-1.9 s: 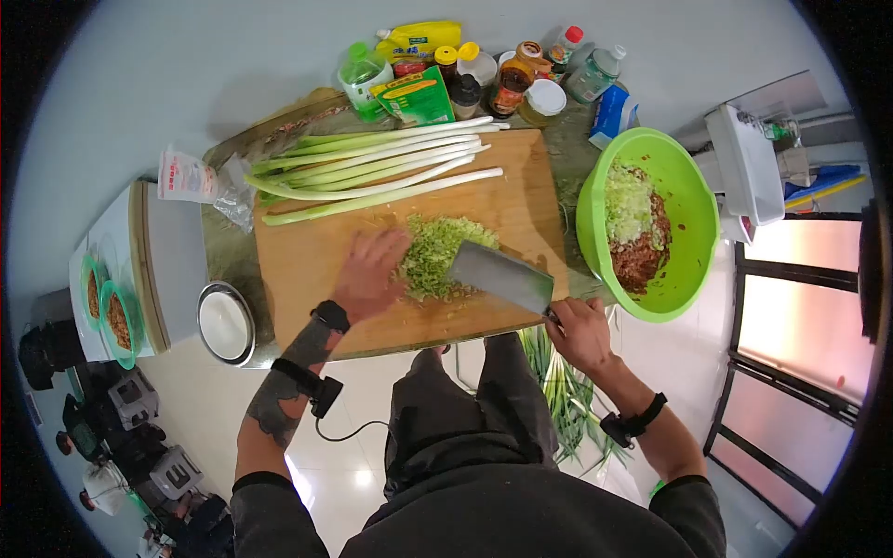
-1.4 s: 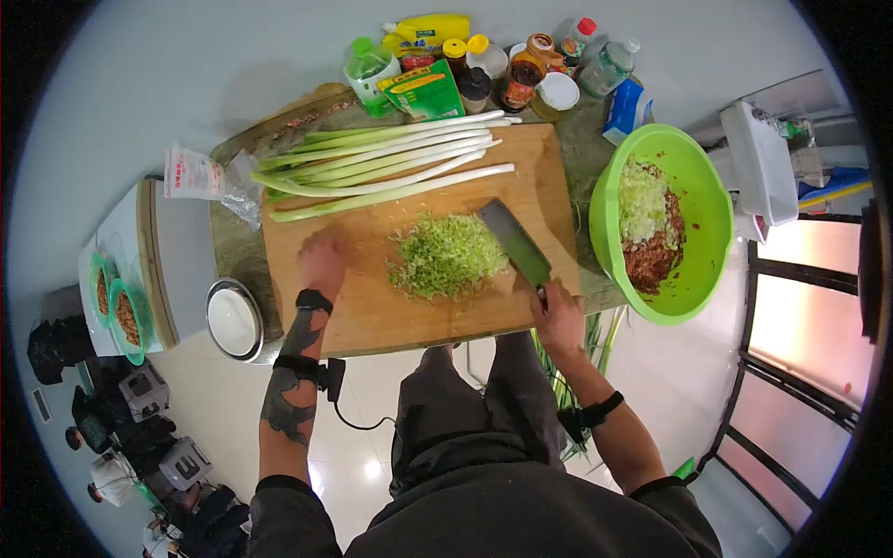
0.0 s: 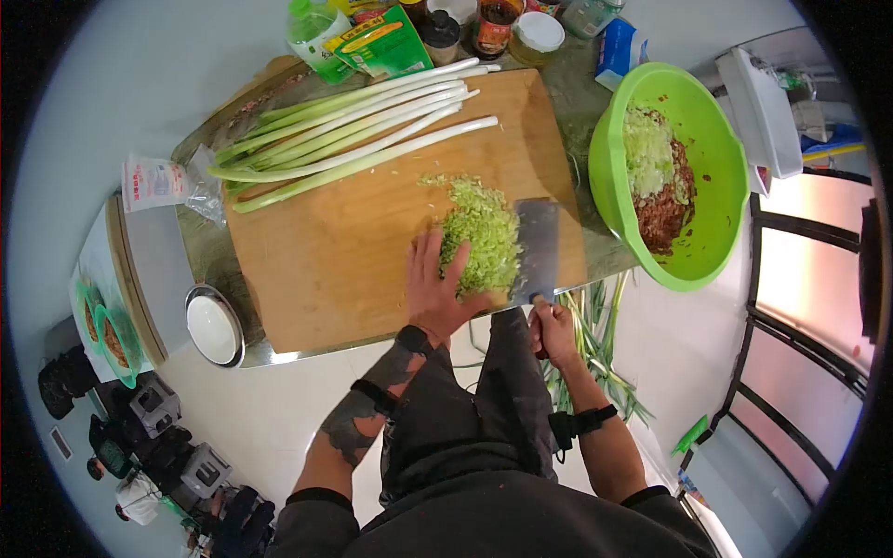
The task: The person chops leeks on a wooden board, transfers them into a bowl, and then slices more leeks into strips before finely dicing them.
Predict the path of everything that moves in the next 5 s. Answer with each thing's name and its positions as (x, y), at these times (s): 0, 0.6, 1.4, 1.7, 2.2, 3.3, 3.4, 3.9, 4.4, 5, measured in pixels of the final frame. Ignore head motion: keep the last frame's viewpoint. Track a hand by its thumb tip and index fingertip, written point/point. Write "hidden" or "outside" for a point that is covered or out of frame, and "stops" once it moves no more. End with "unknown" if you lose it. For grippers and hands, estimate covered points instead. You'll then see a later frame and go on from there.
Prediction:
steel cleaver: (536, 254) (476, 295) (699, 240) (728, 222) (551, 189) (555, 272) (541, 269) (500, 271) (494, 270) (398, 299)
pile of chopped leek: (480, 237) (459, 222) (658, 132) (652, 141) stops
small pile of chopped leek: hidden hidden (466, 211) (466, 211) (466, 211) (469, 238) (477, 245) (471, 248) (471, 246) (369, 281)
left hand: (493, 292)/(471, 245) (480, 267)/(465, 233) (682, 146)/(676, 121) (698, 157)/(695, 137) (401, 213)/(373, 187) (463, 232)/(460, 188) (484, 258)/(490, 217) (469, 264)/(454, 217) (488, 266)/(472, 219) (388, 281)/(364, 258)
right hand: (537, 298)/(532, 321) (469, 316)/(472, 340) (700, 293)/(688, 311) (717, 284)/(707, 291) (565, 254)/(569, 221) (556, 309)/(551, 325) (541, 310)/(538, 327) (501, 310)/(498, 325) (494, 305)/(498, 323) (408, 335)/(421, 346)

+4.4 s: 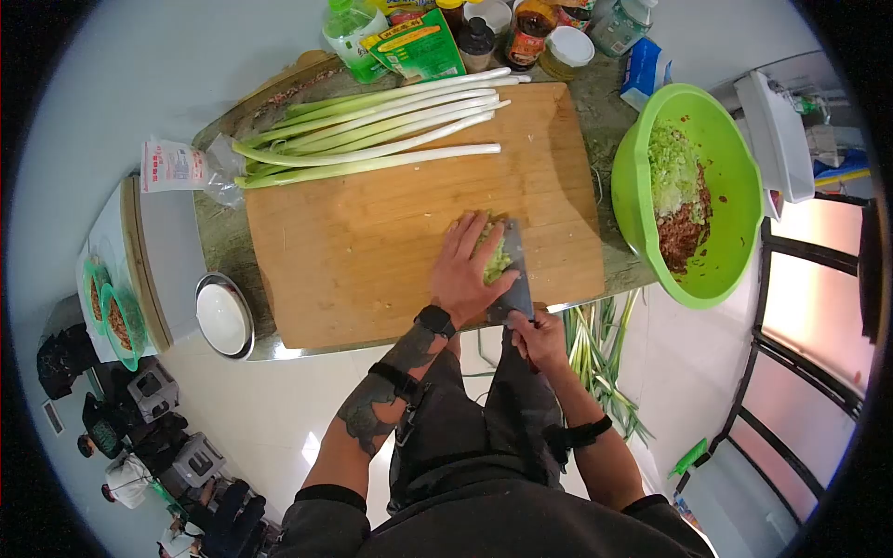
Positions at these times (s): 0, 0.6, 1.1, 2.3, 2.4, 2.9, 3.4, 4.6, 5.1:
steel cleaver: (513, 279) (416, 303) (613, 238) (788, 231) (792, 228) (586, 251) (572, 246) (574, 216) (575, 218)
small pile of chopped leek: (493, 254) (389, 282) (606, 192) hidden hidden hidden hidden hidden hidden
bunch of leek stalks: (371, 142) (371, 142) (371, 142) (371, 142) (371, 142) (358, 153) (361, 150) (396, 221) (397, 222)
left hand: (509, 274)/(497, 227) (408, 283)/(385, 259) (631, 196)/(629, 164) (717, 240)/(739, 219) (707, 228)/(738, 197) (373, 177)/(373, 134) (377, 175)/(368, 116) (402, 249)/(398, 226) (390, 255)/(395, 224)
right hand: (512, 314)/(514, 332) (424, 339)/(436, 351) (595, 298)/(595, 302) (767, 280)/(764, 288) (769, 278)/(762, 290) (594, 329)/(593, 343) (595, 308)/(601, 306) (585, 270)/(590, 249) (583, 269)/(586, 248)

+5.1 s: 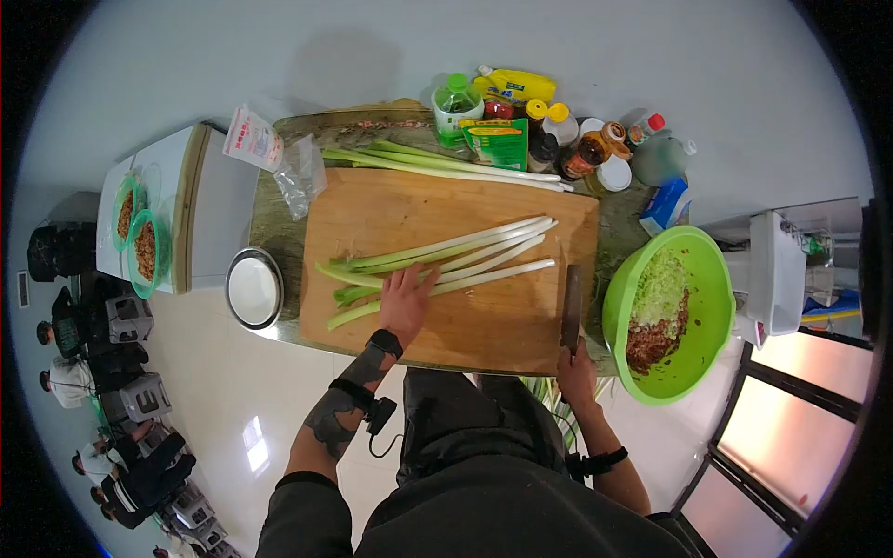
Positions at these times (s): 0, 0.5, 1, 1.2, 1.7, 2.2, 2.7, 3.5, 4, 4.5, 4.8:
steel cleaver: (571, 310) (498, 279) (449, 260) (448, 256) (557, 300) (565, 328) (457, 302) (418, 299) (442, 310) (410, 297) (434, 309)
bunch of leek stalks: (433, 269) (432, 266) (430, 270) (426, 271) (361, 232) stops
white leek piece: hidden hidden hidden hidden (500, 268) (513, 269) (424, 308) stops
left hand: (423, 294)/(434, 272) (439, 287)/(416, 245) (437, 283)/(415, 246) (434, 286)/(417, 250) (397, 212)/(385, 190) (493, 283)/(498, 268) (418, 313)/(412, 302) (411, 306)/(409, 295) (407, 309)/(404, 296) stops
right hand: (564, 350)/(572, 335) (512, 326)/(518, 322) (464, 306)/(473, 300) (455, 300)/(466, 292) (552, 348)/(557, 348) (567, 367)/(570, 370) (489, 336)/(498, 334) (467, 327)/(467, 319) (494, 347)/(496, 341) (447, 330)/(451, 321) (477, 344)/(481, 334)

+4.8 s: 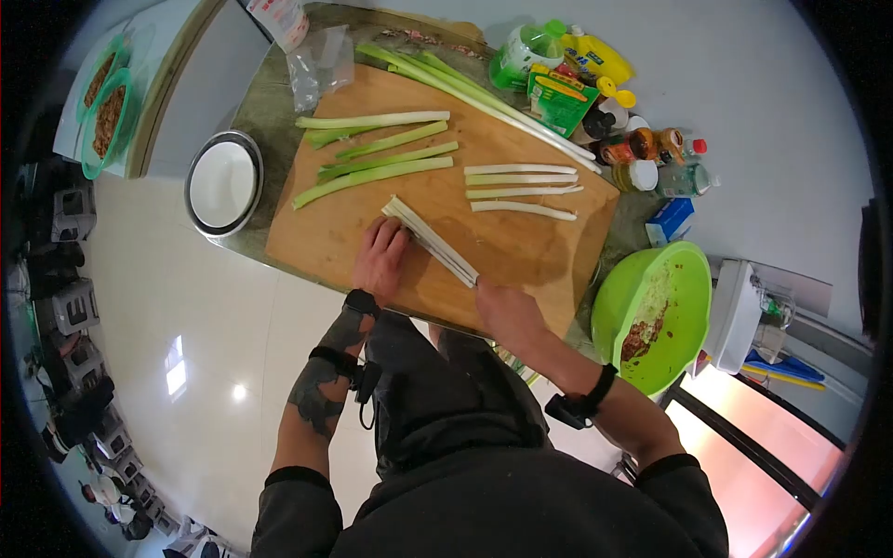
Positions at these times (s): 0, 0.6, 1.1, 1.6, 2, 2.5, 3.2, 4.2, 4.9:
steel cleaver: (441, 251) (427, 228) (430, 227) (505, 279) (490, 264) (472, 247) (415, 233) (471, 268) (468, 274)
white leek piece: (431, 241) (432, 241) (436, 240) (457, 242) (465, 216) stops
white leek piece: (523, 206) (523, 206) (523, 206) (523, 206) (525, 214) (424, 252) (423, 246) (425, 250) (459, 230)
left hand: (403, 248)/(405, 233) (419, 247)/(416, 227) (418, 246)/(418, 225) (426, 231)/(428, 212) (508, 220)/(515, 208) (404, 257)/(420, 237) (405, 255)/(410, 238) (405, 255)/(413, 234) (506, 197)/(512, 180)
right hand: (482, 301)/(487, 291) (466, 262)/(473, 259) (475, 268)/(482, 266) (532, 320)/(536, 314) (485, 325)/(488, 321) (501, 288)/(509, 290) (453, 269)/(461, 264) (498, 311)/(506, 310) (520, 350)/(525, 353)

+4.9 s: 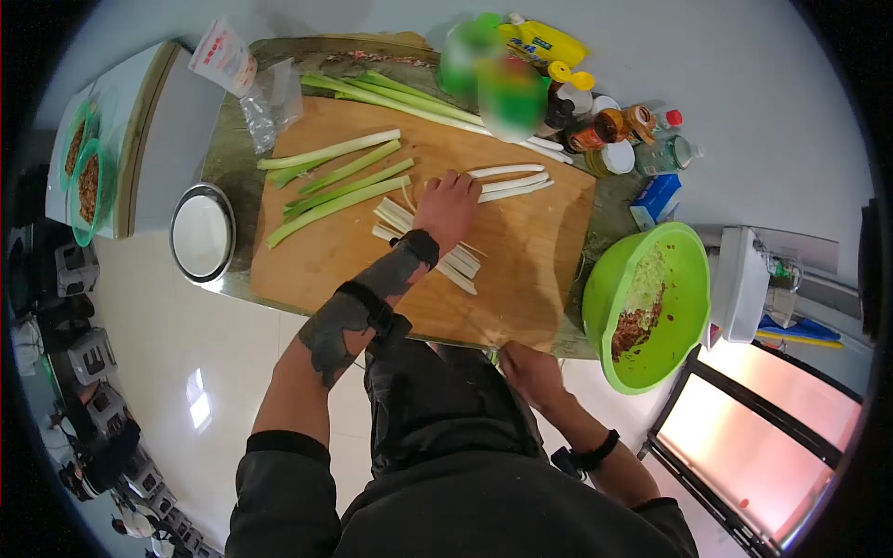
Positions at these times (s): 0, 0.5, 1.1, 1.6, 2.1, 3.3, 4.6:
steel cleaver: (442, 290) (441, 293) (456, 270) (387, 249) (382, 239) (435, 275) (373, 264)
white leek piece: (500, 184) (449, 163) (402, 267) (385, 260) (389, 258) (395, 265) (357, 274)
thin white leek piece: (502, 194) (453, 167) (397, 298) (386, 287) (386, 287) (386, 287) (388, 270)
left hand: (469, 206)/(473, 188) (423, 193)/(429, 172) (369, 296)/(389, 267) (377, 269)/(371, 257) (379, 254)/(373, 242) (383, 253)/(379, 236) (365, 280)/(364, 265)
right hand: (502, 359)/(509, 361) (477, 328)/(487, 331) (488, 308)/(499, 306) (432, 280)/(442, 278) (430, 276)/(440, 272) (484, 321)/(492, 318) (420, 293)/(430, 287)

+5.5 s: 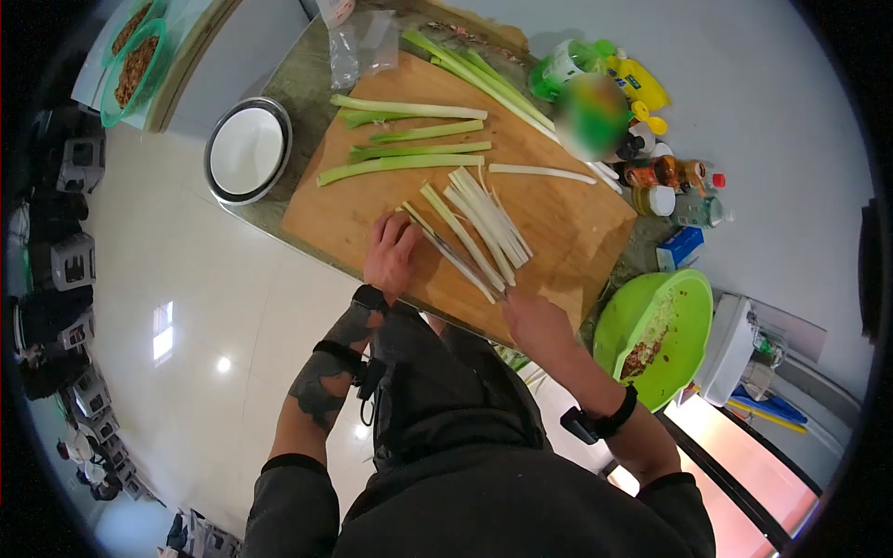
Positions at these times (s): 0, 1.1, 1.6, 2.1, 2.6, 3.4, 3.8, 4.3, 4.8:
steel cleaver: (462, 259) (542, 290) (536, 291) (519, 291) (511, 281) (567, 309) (561, 271) (548, 248) (562, 267)
white leek piece: (493, 215) (493, 215) (493, 215) (493, 215) (493, 215) (509, 212) (504, 221) (493, 227) (510, 226)
white leek piece: (483, 232) (483, 232) (483, 232) (483, 232) (472, 226) (506, 221) (503, 233) (492, 239) (505, 236)
white leek piece: (463, 236) (495, 244) (483, 246) (480, 246) (475, 242) (513, 229) (511, 245) (489, 248) (497, 247)
thin white leek piece: (449, 254) (468, 251) (458, 255) (459, 256) (459, 254) (500, 236) (501, 253) (483, 258) (492, 257)
left hand: (415, 244)/(420, 228) (459, 252)/(467, 226) (472, 277)/(491, 255) (473, 275)/(484, 245) (469, 266)/(479, 234) (514, 246)/(529, 210) (520, 262)/(528, 217) (515, 259)/(512, 213) (531, 186)/(546, 165)
right hand: (512, 311)/(517, 306) (548, 337)/(550, 336) (551, 337)/(553, 336) (545, 333)/(552, 334) (539, 323)/(545, 322) (564, 354)/(566, 352) (544, 316)/(554, 300) (541, 305)/(550, 284) (557, 319)/(560, 315)

